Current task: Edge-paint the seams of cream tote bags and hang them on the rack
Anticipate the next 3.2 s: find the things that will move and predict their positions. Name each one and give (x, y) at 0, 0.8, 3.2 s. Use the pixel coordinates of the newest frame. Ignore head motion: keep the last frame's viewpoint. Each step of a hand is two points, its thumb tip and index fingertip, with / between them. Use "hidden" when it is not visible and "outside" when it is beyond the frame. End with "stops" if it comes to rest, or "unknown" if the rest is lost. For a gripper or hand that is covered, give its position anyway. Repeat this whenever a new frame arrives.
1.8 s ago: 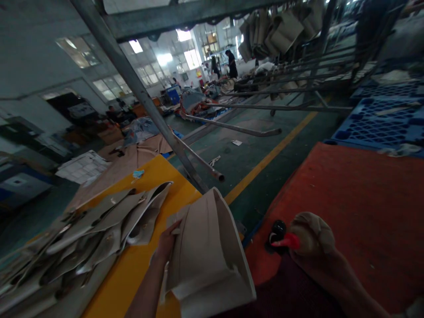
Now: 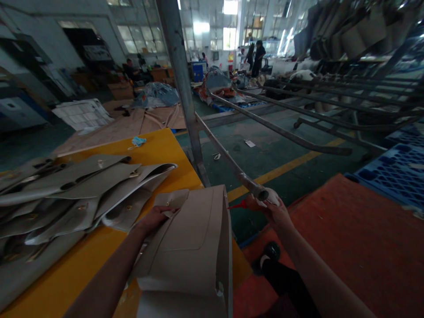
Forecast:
cream tote bag: (189, 247) (190, 251) (167, 231)
squeeze bottle with red nozzle: (257, 204) (257, 228) (303, 270)
crumpled white rag: (271, 196) (270, 218) (333, 272)
left hand: (178, 213)/(179, 214) (175, 214)/(177, 212) (133, 274)/(120, 277)
right hand: (260, 199)/(269, 192) (267, 222)/(271, 213) (324, 279)/(322, 260)

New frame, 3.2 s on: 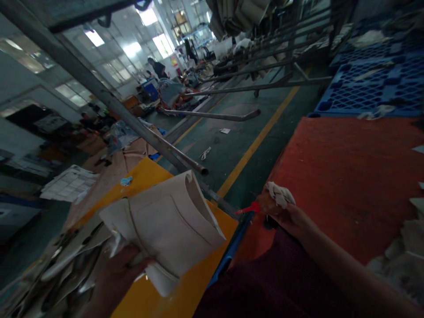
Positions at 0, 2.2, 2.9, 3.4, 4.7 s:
cream tote bag: (166, 228) (195, 238) (190, 239) (190, 240) (177, 234)
squeeze bottle with red nozzle: (264, 204) (250, 204) (263, 225) (262, 224) (245, 214)
crumpled white rag: (280, 194) (256, 193) (270, 213) (269, 213) (254, 201)
left hand: (152, 260)/(146, 266) (187, 269)/(179, 280) (188, 270)/(181, 281) (185, 273)/(182, 285) (163, 263)/(150, 279)
right hand: (274, 201)/(275, 191) (251, 196)/(256, 189) (267, 217)/(269, 208) (265, 217)/(270, 208) (250, 207)/(255, 196)

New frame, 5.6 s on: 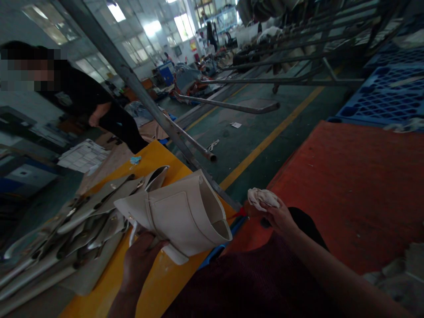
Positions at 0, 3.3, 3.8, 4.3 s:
cream tote bag: (180, 215) hidden (174, 253) (174, 254)
squeeze bottle with red nozzle: (251, 208) (264, 212) (253, 203) (241, 201)
crumpled white rag: (263, 198) (281, 199) (265, 192) (247, 189)
right hand: (258, 203)/(264, 193) (276, 206)/(272, 194) (261, 196)/(262, 190) (243, 193)/(251, 185)

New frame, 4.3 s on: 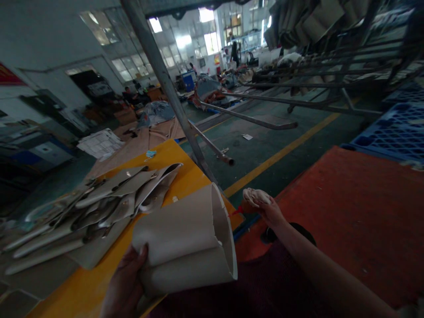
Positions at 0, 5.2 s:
cream tote bag: (185, 241) (196, 234)
squeeze bottle with red nozzle: (248, 207) (260, 223)
crumpled white rag: (256, 197) (273, 216)
left hand: (153, 242)/(147, 238) (181, 233)/(174, 241)
right hand: (253, 200)/(260, 194) (268, 218)/(269, 209)

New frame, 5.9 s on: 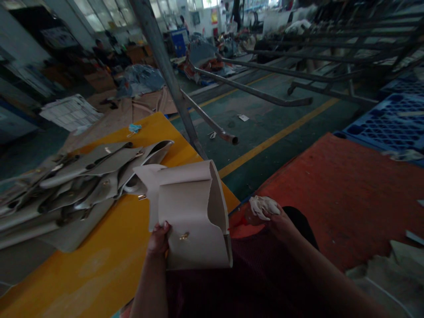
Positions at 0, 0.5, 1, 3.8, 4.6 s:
squeeze bottle with red nozzle: (252, 215) (249, 198) (254, 214) (259, 237) (246, 186)
crumpled white rag: (264, 207) (262, 190) (266, 206) (268, 228) (256, 179)
right hand: (260, 211)/(263, 200) (256, 194)/(261, 187) (262, 213)/(265, 203) (266, 232)/(269, 220) (252, 183)/(260, 178)

